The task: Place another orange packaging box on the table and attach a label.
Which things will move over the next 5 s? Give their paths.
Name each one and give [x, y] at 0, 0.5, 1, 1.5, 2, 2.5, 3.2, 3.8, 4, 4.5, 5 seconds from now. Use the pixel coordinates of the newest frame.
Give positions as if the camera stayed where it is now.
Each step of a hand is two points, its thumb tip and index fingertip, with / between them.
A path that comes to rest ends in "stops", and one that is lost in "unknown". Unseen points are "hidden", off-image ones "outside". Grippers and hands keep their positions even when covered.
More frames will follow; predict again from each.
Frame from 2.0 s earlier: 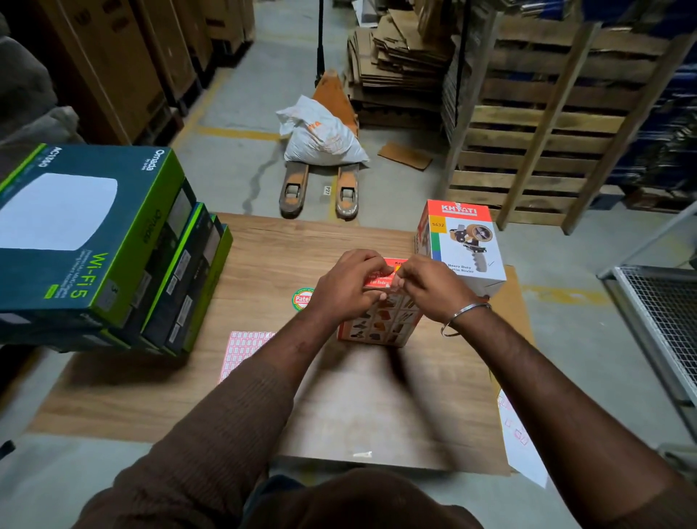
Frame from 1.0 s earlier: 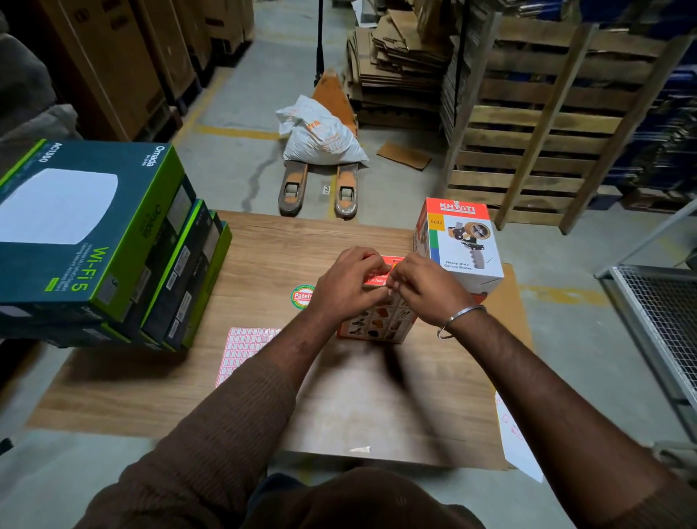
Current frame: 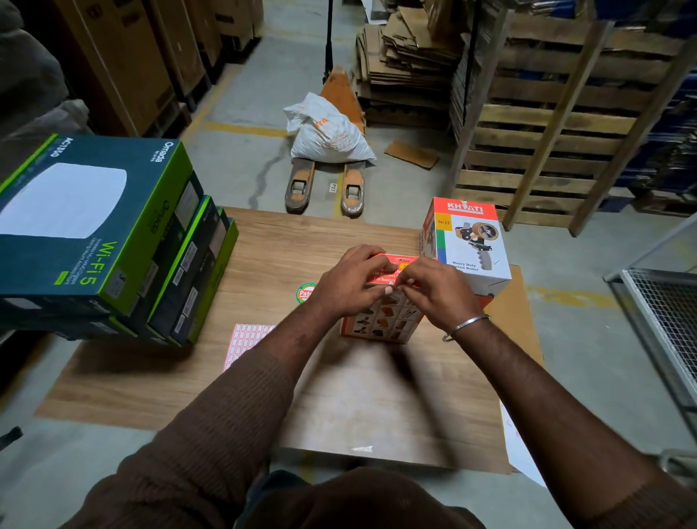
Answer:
orange and white Ikon box: [384, 305] [385, 305] [385, 305] [385, 306] [387, 305] [389, 295] [391, 293] [390, 308] [389, 325] [375, 339] [362, 350]
left hand: [389, 289]/[392, 268] [389, 288]/[392, 268] [389, 288]/[391, 266] [390, 289]/[391, 270] [396, 289]/[391, 268] [388, 285]/[364, 241] [372, 278]/[364, 255] [353, 297]/[355, 302] [356, 355]/[354, 328] [357, 378]/[351, 365] [351, 383]/[353, 394]
right hand: [406, 290]/[402, 286] [406, 289]/[403, 286] [400, 284]/[402, 280] [401, 287]/[403, 286] [402, 286]/[403, 271] [407, 277]/[413, 268] [407, 275]/[430, 258] [393, 328]/[422, 292] [407, 354]/[415, 335] [401, 362]/[410, 337] [403, 342]/[391, 328]

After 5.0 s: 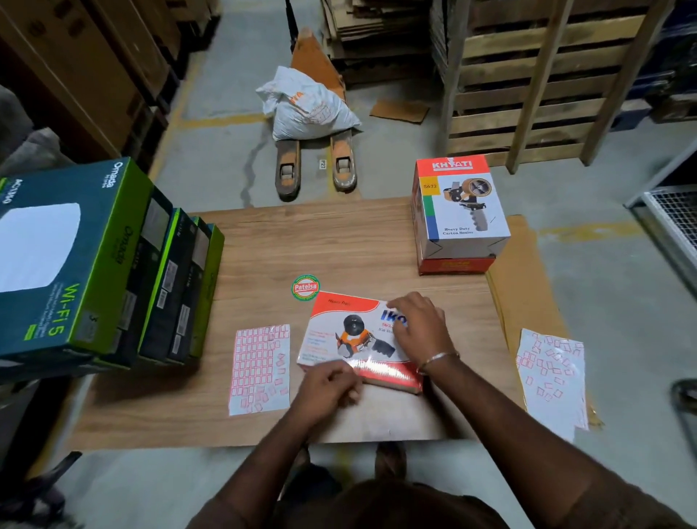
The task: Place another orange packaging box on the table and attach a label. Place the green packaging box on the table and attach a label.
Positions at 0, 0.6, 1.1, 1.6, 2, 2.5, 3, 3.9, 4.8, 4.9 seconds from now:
orange and white Ikon box: [360, 339] [380, 330] [379, 263] [466, 181] [466, 185] [467, 188] [468, 183] stops
left hand: [354, 375]/[358, 386] [361, 325]/[338, 326] [357, 297]/[358, 280] [448, 209]/[445, 209] [448, 208]/[447, 195] [461, 222]/[438, 193] [470, 214]/[437, 188] [299, 396]/[299, 383] [155, 405]/[170, 387] [63, 390]/[80, 374]
right hand: [402, 324]/[389, 311] [378, 367]/[396, 337] [413, 311]/[426, 262] [512, 193]/[502, 181] [504, 199]/[502, 185] [503, 201]/[494, 195] [513, 190]/[510, 188] [338, 391]/[331, 386] [204, 365]/[203, 352] [142, 338]/[145, 329]

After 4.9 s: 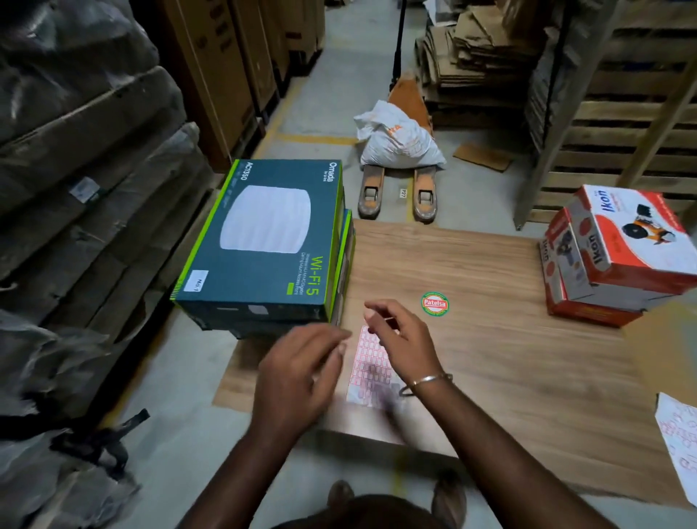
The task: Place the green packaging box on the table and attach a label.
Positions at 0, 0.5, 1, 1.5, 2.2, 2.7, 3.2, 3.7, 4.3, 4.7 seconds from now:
green Omada Wi-Fi box: [265, 235] [266, 234] [347, 205] [497, 332] [489, 354] [485, 358] [501, 289] [516, 282] [518, 285] [521, 300]
left hand: [337, 343]/[347, 333] [208, 286]/[186, 268] [290, 288]/[263, 263] [454, 391]/[444, 363] [457, 395]/[452, 385] [475, 314]/[467, 312] [500, 269]/[460, 222] [517, 276]/[475, 235] [551, 254]/[469, 241] [613, 259]/[528, 226]
right hand: [366, 315]/[363, 308] [310, 288]/[325, 273] [417, 296]/[420, 269] [567, 415]/[560, 389] [564, 405]/[565, 393] [528, 325]/[529, 327] [555, 269]/[611, 231] [593, 284]/[647, 244] [607, 272]/[624, 233] [605, 321]/[627, 277]

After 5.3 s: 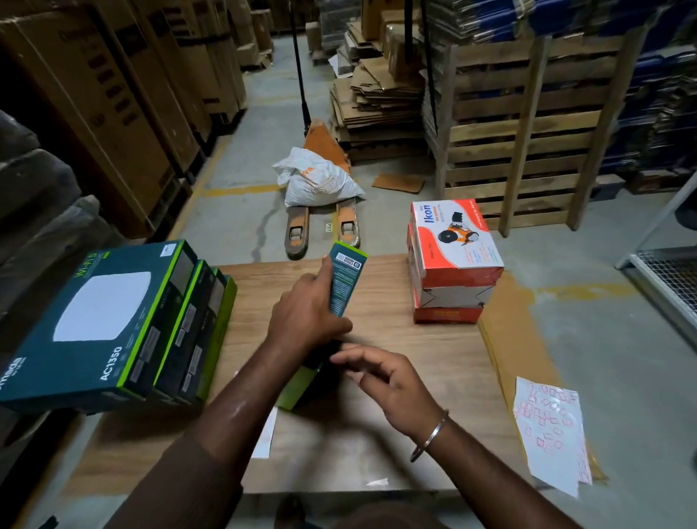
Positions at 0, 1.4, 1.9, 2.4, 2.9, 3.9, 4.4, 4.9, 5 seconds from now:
green Omada Wi-Fi box: [323, 322] [361, 307] [350, 307] [363, 303] stops
sheet of red-bordered labels: [264, 436] [264, 436] [264, 436] [264, 436] [264, 436] [224, 443] [188, 423] [183, 418] [182, 418]
left hand: [346, 324]/[328, 251] [334, 291]/[328, 250] [285, 315]/[265, 266] [198, 450]/[196, 431] [181, 515]/[187, 507] [184, 460]/[192, 458] [164, 462]/[160, 469] [134, 466]/[146, 439] [136, 462]/[144, 437]
right hand: [356, 375]/[337, 361] [392, 291]/[390, 252] [377, 308]/[365, 278] [276, 462]/[268, 438] [269, 517]/[255, 472] [229, 469]/[215, 455] [180, 452]/[174, 442] [153, 458]/[148, 446] [151, 460]/[146, 448]

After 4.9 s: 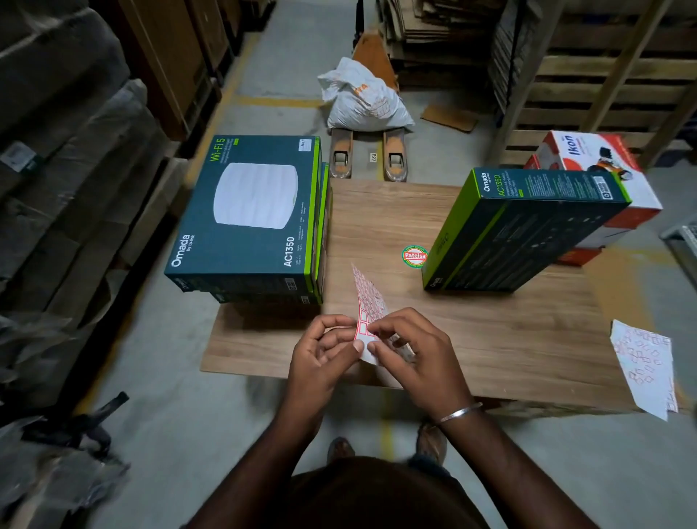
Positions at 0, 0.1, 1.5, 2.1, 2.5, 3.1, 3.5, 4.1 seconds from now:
sheet of red-bordered labels: [370, 312] [370, 311] [375, 364] [381, 370] [379, 345] [365, 331] [372, 340] [372, 340]
small sticker label: hidden hidden hidden hidden [393, 338] [414, 343] [417, 343] [457, 304]
left hand: [360, 345]/[352, 325] [359, 342]/[350, 322] [366, 349]/[378, 326] [372, 367]/[387, 344] [367, 364]/[375, 337] [361, 372]/[353, 347] [366, 374]/[364, 357] [429, 292]/[434, 276]
right hand: [375, 341]/[371, 330] [374, 342]/[370, 331] [386, 348]/[386, 353] [392, 351]/[392, 358] [404, 339]/[397, 343] [426, 346]/[419, 342] [424, 344]/[416, 341] [468, 309]/[464, 303]

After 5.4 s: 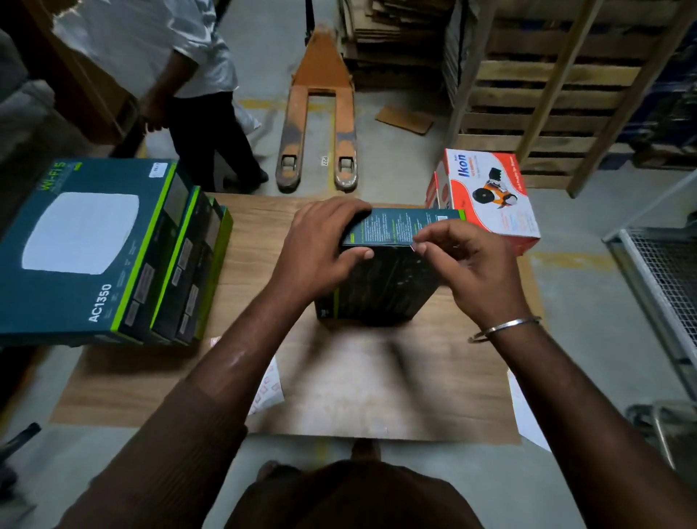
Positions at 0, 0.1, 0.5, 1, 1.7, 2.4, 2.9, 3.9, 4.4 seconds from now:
small sticker label: [415, 247] [410, 241] [390, 240] [386, 241] [387, 241] [384, 242] [383, 241] [386, 239] [389, 235]
right hand: [422, 244]/[419, 239] [417, 238]/[412, 238] [400, 238]/[391, 235] [400, 240]/[389, 238] [398, 242]/[390, 237] [395, 243]/[392, 237] [396, 243]/[391, 234] [390, 242]/[386, 211] [390, 231]/[392, 202]

